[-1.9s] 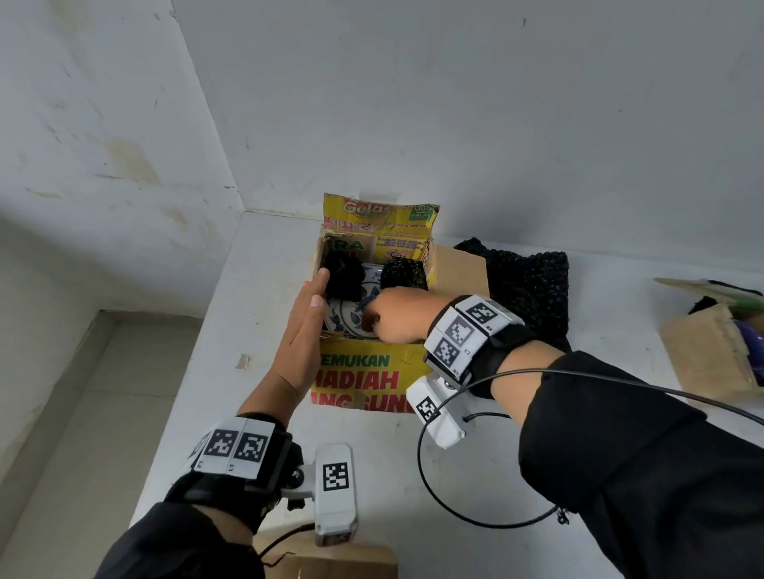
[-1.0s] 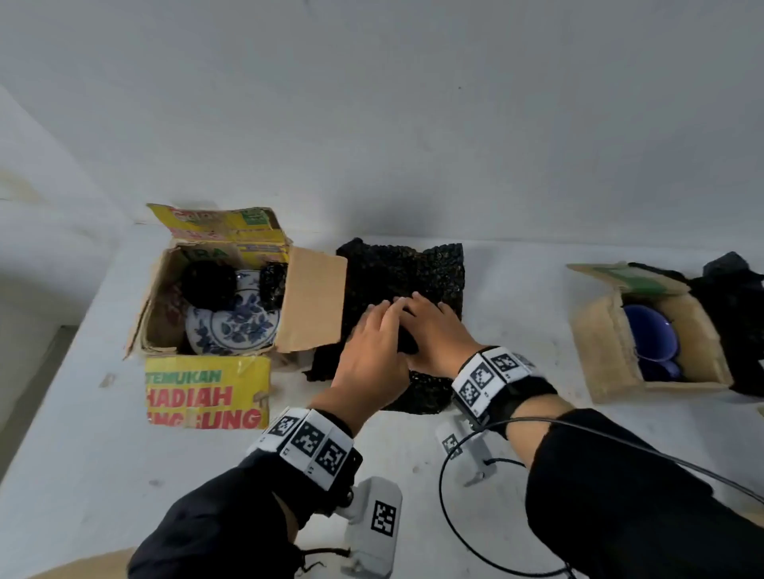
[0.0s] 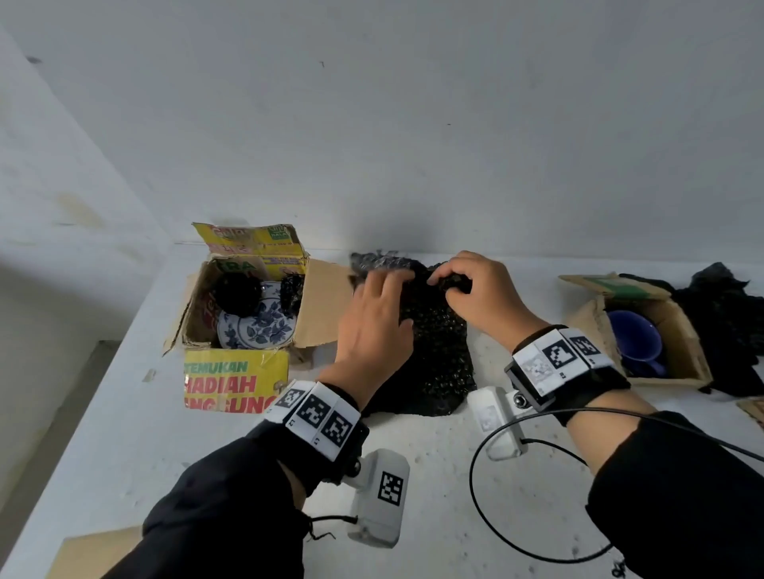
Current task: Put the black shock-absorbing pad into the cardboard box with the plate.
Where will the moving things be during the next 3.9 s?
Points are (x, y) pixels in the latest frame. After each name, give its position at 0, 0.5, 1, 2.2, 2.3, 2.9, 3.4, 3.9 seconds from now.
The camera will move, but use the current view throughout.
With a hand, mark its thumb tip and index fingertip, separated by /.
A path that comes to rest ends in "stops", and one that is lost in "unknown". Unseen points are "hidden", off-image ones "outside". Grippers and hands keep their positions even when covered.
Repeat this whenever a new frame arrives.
small black bubble-wrap pad: (424, 304) (269, 256) (206, 310) (215, 324) (213, 328) (218, 318) (208, 338) hidden
left hand: (407, 322)/(409, 277) (230, 268)/(231, 234) (167, 293)/(166, 273) (168, 314)/(196, 293) (168, 312)/(198, 292) (164, 306)/(197, 291) (167, 311)/(199, 297) (197, 293)/(199, 272)
right hand: (455, 289)/(428, 282) (293, 256)/(286, 250) (227, 307)/(225, 289) (215, 333)/(214, 317) (220, 330)/(214, 331) (195, 331)/(232, 322) (193, 331)/(209, 336) (273, 287)/(262, 290)

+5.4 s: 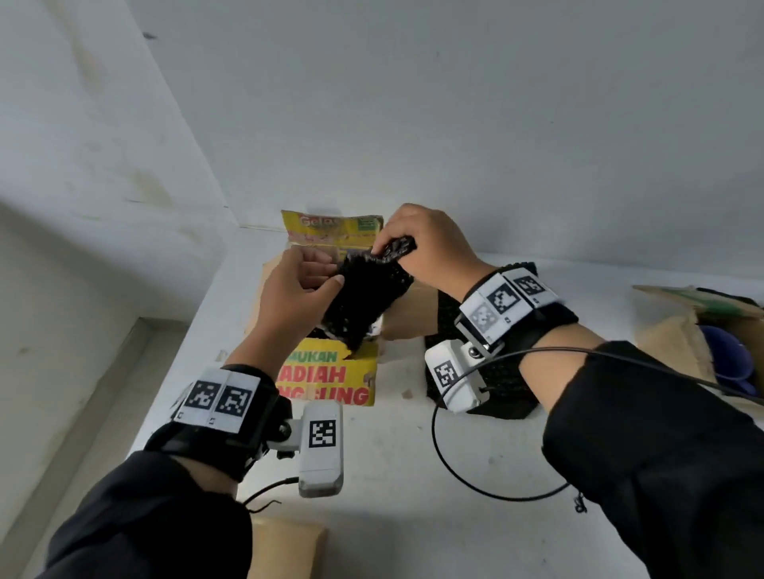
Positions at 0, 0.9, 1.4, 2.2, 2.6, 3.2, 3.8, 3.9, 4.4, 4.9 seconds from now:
small black bubble-wrap pad: (364, 293) (356, 331) (346, 332) (350, 333) (345, 330) (358, 329) (358, 329) (358, 329) (358, 329) hidden
large black bubble-wrap sheet: (495, 358) (495, 358) (495, 358) (495, 358) (495, 358) (495, 358) (512, 337) (522, 329) (557, 254) (349, 278)
left hand: (340, 273)/(330, 263) (262, 295)/(284, 277) (261, 296)/(283, 274) (271, 300)/(285, 278) (260, 269)/(304, 269) (491, 331)/(497, 315) (471, 357)/(448, 339) (483, 356)/(474, 345) (488, 289)/(480, 269) (256, 268)/(242, 263)
right hand: (404, 253)/(372, 253) (372, 320)/(373, 325) (362, 328)/(365, 330) (315, 320)/(360, 345) (339, 329)/(353, 339) (530, 340)/(528, 328) (528, 335)/(530, 334) (541, 330)/(541, 321) (571, 259)/(577, 241) (402, 262)/(397, 239)

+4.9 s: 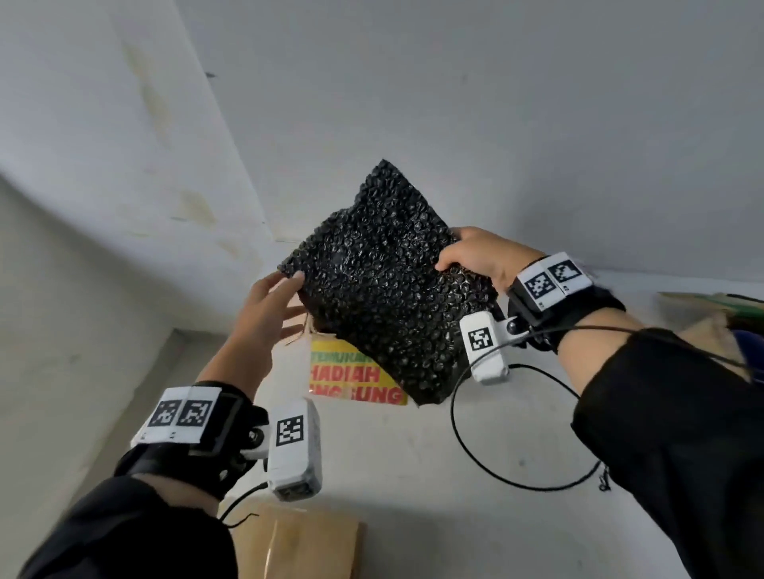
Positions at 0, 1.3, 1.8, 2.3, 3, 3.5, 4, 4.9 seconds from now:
large black bubble-wrap sheet: (388, 281) (381, 304) (361, 304) (389, 283) (362, 289) (365, 299) stops
left hand: (302, 273)/(287, 270) (329, 324)/(313, 316) (319, 296)/(303, 317) (298, 287)/(305, 281) (314, 309)/(310, 280) stops
right hand: (433, 268)/(427, 247) (411, 274)/(388, 235) (388, 243)/(372, 220) (335, 326)/(331, 299) (352, 295)/(342, 282) (349, 326)/(368, 300) (339, 317)/(337, 282) (351, 316)/(366, 306)

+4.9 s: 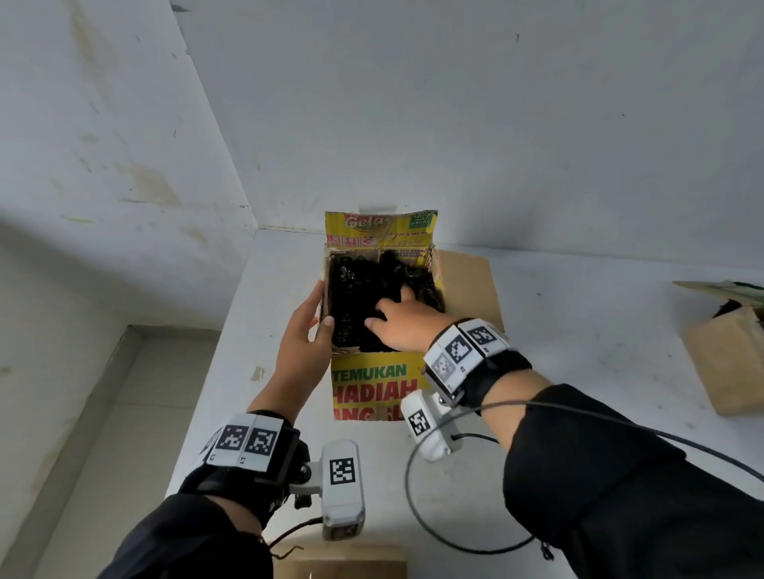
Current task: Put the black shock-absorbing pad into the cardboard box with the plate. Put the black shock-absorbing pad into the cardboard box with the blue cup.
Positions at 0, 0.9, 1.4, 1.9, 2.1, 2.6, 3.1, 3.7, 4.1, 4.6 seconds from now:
left hand: (327, 315)/(322, 279) (302, 284)/(333, 293) (341, 376)/(356, 322) (350, 323)/(313, 277) (345, 321)/(309, 277) (346, 323)/(328, 282) (343, 322)/(331, 283) (344, 315)/(330, 283) (525, 378)/(520, 316) outside
right hand: (368, 321)/(379, 306) (425, 286)/(425, 270) (433, 378)/(403, 341) (415, 259)/(439, 195) (387, 258)/(391, 196) (374, 381)/(363, 298) (393, 356)/(373, 329) (411, 381)/(396, 343) (574, 418)/(566, 380) outside

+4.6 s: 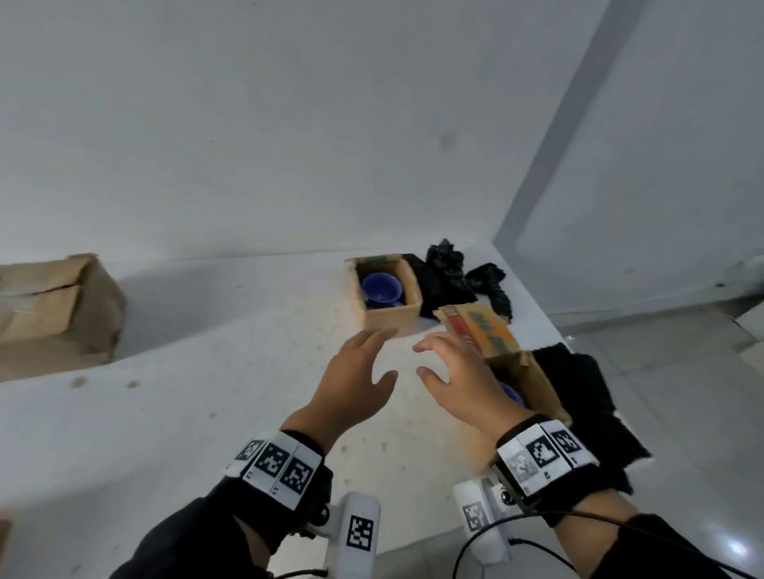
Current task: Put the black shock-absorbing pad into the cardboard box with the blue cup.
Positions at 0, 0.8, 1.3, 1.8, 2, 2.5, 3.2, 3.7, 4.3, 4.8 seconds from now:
black bubble-wrap pad: (587, 400) (587, 400) (581, 372) (594, 338) (600, 323) (582, 327) (546, 333) (541, 331) (508, 387) (505, 393)
left hand: (398, 368)/(397, 326) (545, 362)/(553, 330) (598, 388)/(582, 349) (610, 376)/(555, 322) (581, 355)/(557, 319) (539, 327)/(545, 308) (503, 343)/(516, 325) (499, 342)/(490, 334) (484, 373)/(477, 353) (466, 362)/(485, 353)
right hand: (419, 367)/(414, 348) (566, 375)/(557, 357) (578, 388)/(582, 358) (590, 335)/(584, 317) (594, 325)/(599, 293) (568, 333)/(559, 310) (535, 369)/(534, 308) (556, 324)/(545, 311) (512, 404)/(507, 387) (512, 368)/(486, 366)

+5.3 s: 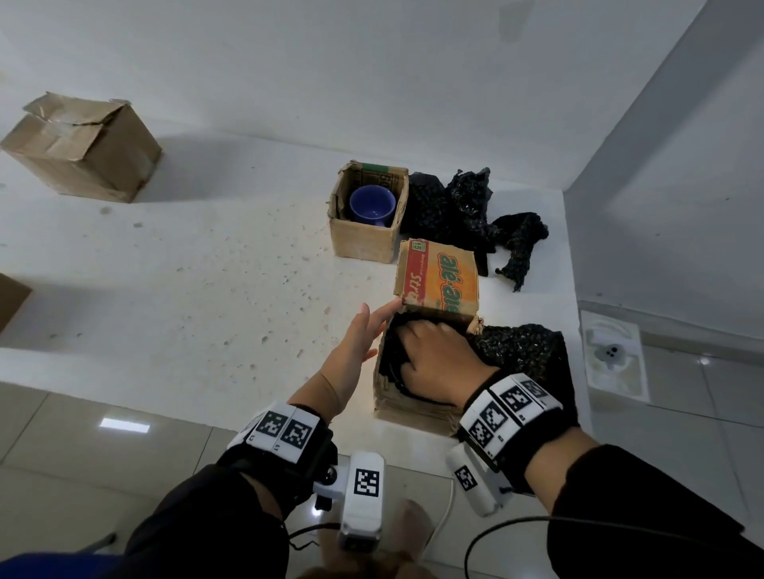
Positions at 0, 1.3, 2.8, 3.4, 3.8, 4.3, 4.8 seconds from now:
black bubble-wrap pad: (408, 346) (442, 333) (433, 334) (451, 340) stops
left hand: (368, 302)/(405, 294) (373, 313)/(404, 298) (375, 303)/(400, 295) (441, 315)/(441, 288) (551, 401)/(555, 362) (504, 433)/(507, 401) (558, 377)/(561, 315)
right hand: (398, 359)/(394, 328) (463, 376)/(440, 336) (390, 347)/(408, 329) (507, 359)/(496, 342) (529, 399)/(527, 368) (509, 399)/(505, 382) (555, 339)/(573, 346)

